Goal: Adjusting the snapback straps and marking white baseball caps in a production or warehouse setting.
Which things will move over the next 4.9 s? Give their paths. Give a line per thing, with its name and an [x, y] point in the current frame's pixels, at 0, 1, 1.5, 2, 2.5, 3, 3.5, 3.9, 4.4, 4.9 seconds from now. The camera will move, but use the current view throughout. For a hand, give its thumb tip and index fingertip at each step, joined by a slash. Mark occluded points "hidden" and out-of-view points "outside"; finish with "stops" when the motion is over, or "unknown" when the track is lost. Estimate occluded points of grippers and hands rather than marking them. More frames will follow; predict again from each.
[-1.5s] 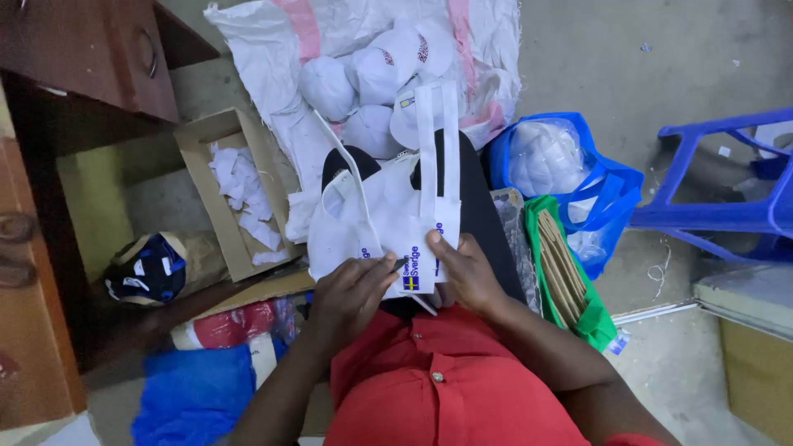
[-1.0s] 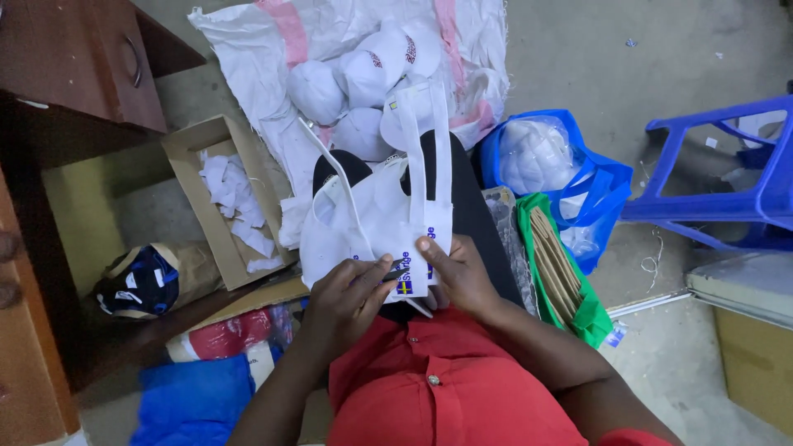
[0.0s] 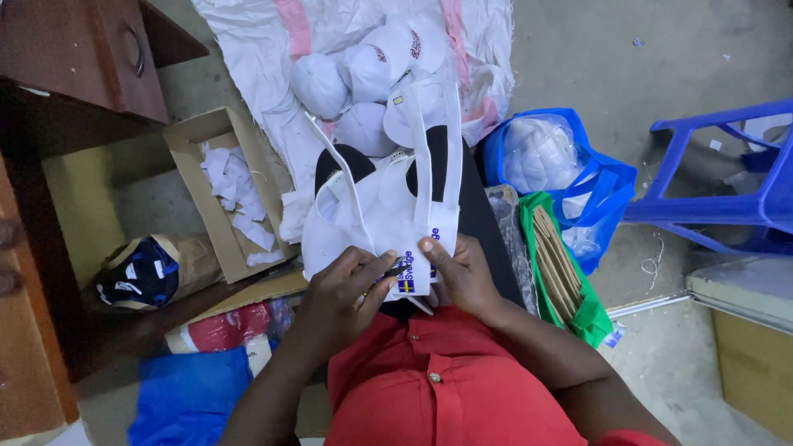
white baseball cap: [395, 229] [392, 230] [380, 216] [386, 220] stops
white baseball cap: [444, 223] [435, 225] [433, 232] [434, 228] [430, 232] stops
small purple thread snips: [392, 271] [360, 271] [385, 261] [387, 270] hidden hidden hidden [409, 281] [410, 279] [412, 272]
left hand: [391, 279]/[396, 256] [378, 266]/[375, 236] [402, 269]/[384, 223] [415, 276]/[416, 251] [413, 275]/[418, 259] [406, 274]/[408, 252] [405, 273]/[414, 252] [413, 288]/[412, 266] [413, 288]/[414, 270] [413, 279]/[416, 271]
right hand: [419, 239]/[419, 271] [403, 250]/[411, 269] [395, 280]/[413, 273] [441, 233]/[425, 258] [436, 242]/[432, 275] [433, 251]/[421, 265] [431, 253]/[419, 268] [439, 240]/[428, 266] [434, 238]/[433, 275] [430, 241]/[432, 282]

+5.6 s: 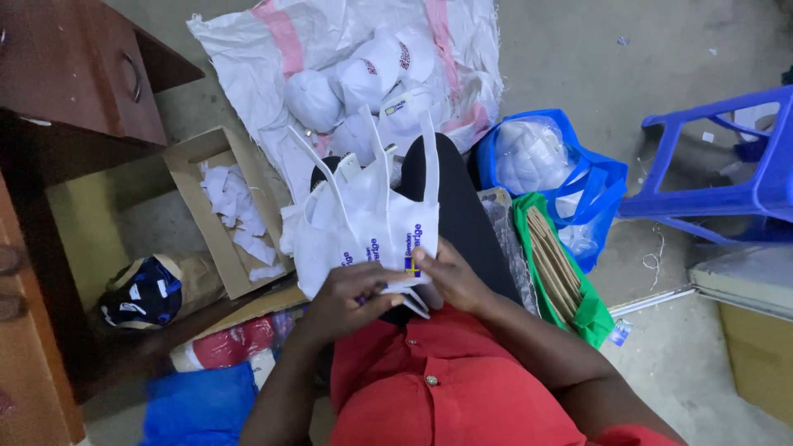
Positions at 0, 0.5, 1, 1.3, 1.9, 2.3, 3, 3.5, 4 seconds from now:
white baseball cap: [327, 245] [340, 255] [365, 243] [357, 205] [413, 231] [398, 236] [367, 151] [396, 160] [375, 193]
white baseball cap: [370, 228] [368, 230] [392, 232] [419, 237] [451, 243] [432, 275] [397, 297] stops
white baseball cap: [415, 233] [402, 236] [416, 234] [445, 229] hidden hidden hidden hidden hidden
small purple thread snips: [367, 296] [281, 243] [319, 242] [382, 237] [392, 283] [398, 309] [323, 220] [325, 265] [322, 280]
left hand: [401, 299]/[414, 271] [304, 221]/[283, 203] [359, 237]/[346, 235] [413, 225]/[412, 239] [461, 290]/[466, 284] [431, 316]/[426, 321] [360, 215]/[364, 218] [353, 241]/[362, 230] [366, 273]/[353, 268]
right hand: [408, 242]/[393, 249] [379, 287]/[380, 284] [390, 280]/[377, 257] [417, 268]/[399, 240] [454, 334]/[429, 316] [494, 274]/[491, 282] [413, 140]/[409, 161] [395, 206]/[397, 172] [386, 249]/[372, 209]

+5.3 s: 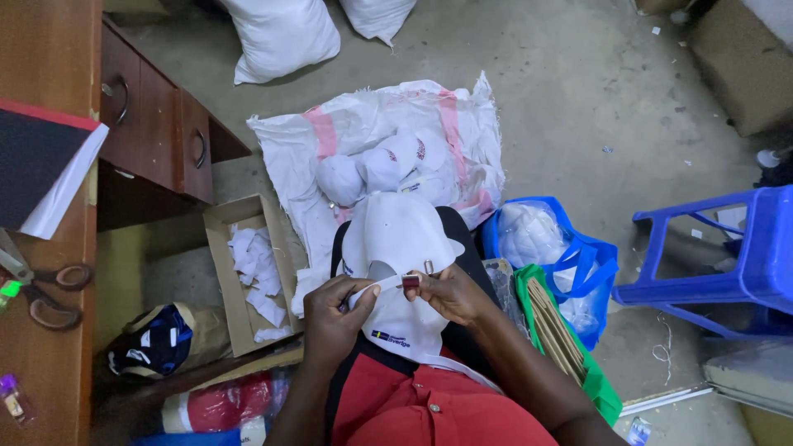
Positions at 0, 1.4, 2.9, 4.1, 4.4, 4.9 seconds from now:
white baseball cap: [396, 235] [391, 236] [382, 234] [384, 232] [396, 225] [417, 233]
small purple thread snips: [344, 304] [366, 300] [373, 291] [351, 294] [347, 294] [353, 287]
left hand: [378, 288]/[378, 288] [402, 288]/[398, 292] [399, 286]/[400, 277] [383, 281]/[379, 274] [372, 289]/[369, 295] [384, 282]/[373, 287]
right hand: [416, 278]/[410, 282] [415, 276]/[409, 266] [399, 280]/[397, 282] [400, 273]/[383, 242] [402, 286]/[397, 258] [391, 280]/[398, 246]

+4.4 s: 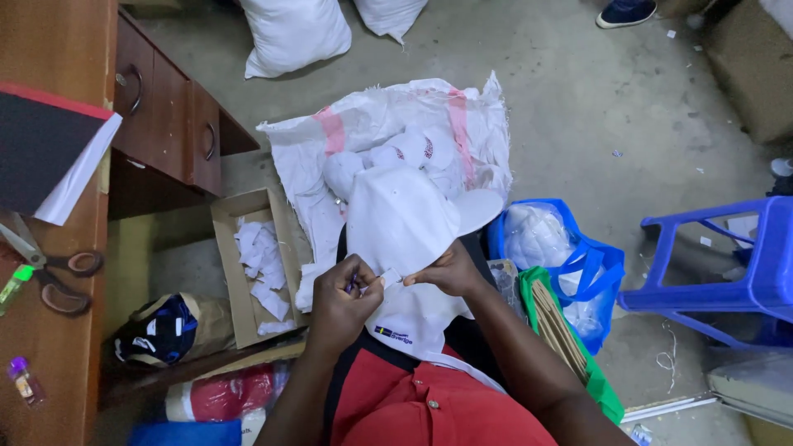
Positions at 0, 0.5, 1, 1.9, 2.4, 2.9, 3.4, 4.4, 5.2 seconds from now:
white baseball cap: [403, 221] [422, 227] [427, 225] [408, 205] [396, 209] [391, 213] [381, 211] [379, 261] [392, 282]
small purple thread snips: [353, 287] [359, 281] [361, 275] [369, 268] [355, 263] [370, 276] [372, 272] [316, 248] [320, 251]
left hand: [377, 284]/[374, 289] [389, 277]/[379, 281] [394, 262]/[385, 278] [402, 259]/[398, 254] [377, 251]/[378, 244] [402, 263]/[392, 263] [394, 260]/[390, 260] [324, 231]/[342, 225] [344, 256]/[340, 260]
right hand: [408, 282]/[402, 254] [396, 275]/[404, 241] [421, 268]/[424, 238] [429, 253]/[426, 213] [423, 230]/[417, 209] [414, 232]/[405, 215] [420, 233]/[401, 223] [418, 278]/[401, 282] [456, 220]/[432, 230]

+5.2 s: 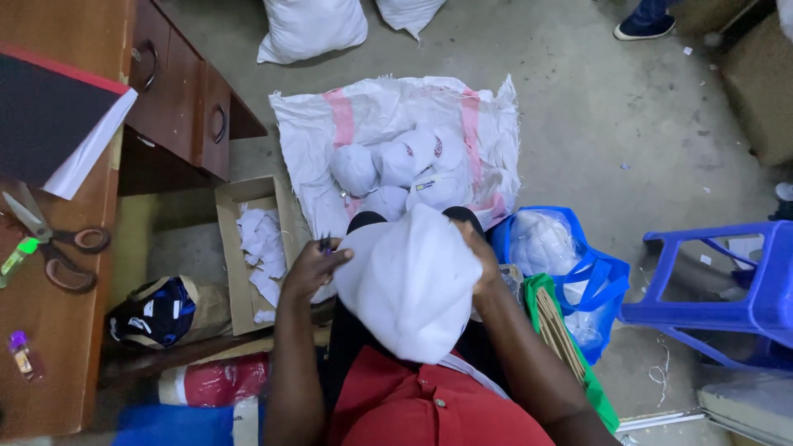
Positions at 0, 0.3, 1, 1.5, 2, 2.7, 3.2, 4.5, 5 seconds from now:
white baseball cap: [409, 282] [386, 270] [258, 378] [274, 396] stops
white baseball cap: [426, 313] [426, 313] [426, 313] [415, 278] [426, 251] [430, 221] [392, 226] [412, 215] [408, 219]
small purple thread snips: [327, 245] [278, 265] [164, 378] [407, 289] [368, 257] [339, 269] [322, 277] [399, 299] [398, 306]
left hand: [352, 252]/[347, 255] [309, 255]/[314, 266] [199, 373]/[191, 392] [418, 294]/[406, 263] [375, 237]/[367, 254] [347, 245]/[347, 261] [335, 266]/[328, 236] [396, 310]/[390, 287] [397, 312]/[394, 290]
right hand: [470, 223]/[444, 231] [478, 208]/[462, 199] [466, 251]/[461, 248] [461, 309]/[467, 322] [446, 328]/[444, 322] [408, 284]/[400, 263] [432, 265]/[403, 257] [415, 292]/[411, 277] [418, 299]/[416, 285]

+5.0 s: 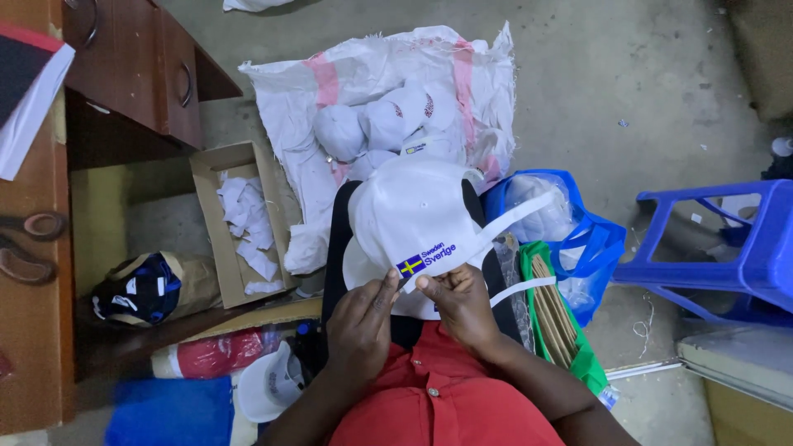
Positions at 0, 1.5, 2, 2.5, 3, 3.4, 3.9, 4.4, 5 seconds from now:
white baseball cap: [415, 217] [358, 217] [338, 224] [366, 209] [383, 211] [377, 213] [379, 214] [388, 210] [389, 210]
small purple thread snips: [396, 289] [423, 253] [318, 303] [333, 276] [341, 279] [337, 288] [351, 295] [373, 303] [329, 298]
left hand: [395, 294]/[392, 273] [418, 264]/[424, 227] [351, 304]/[387, 298] [362, 261]/[360, 280] [381, 256]/[373, 253] [375, 269]/[371, 260] [386, 278]/[387, 253] [392, 272]/[389, 253] [366, 271]/[367, 263]
right hand: [418, 281]/[415, 265] [381, 293]/[378, 291] [436, 186]/[372, 205] [390, 230]/[386, 216] [393, 244]/[391, 233] [395, 246]/[399, 235] [393, 249]/[403, 258] [391, 248]/[393, 234] [399, 248]/[400, 244]

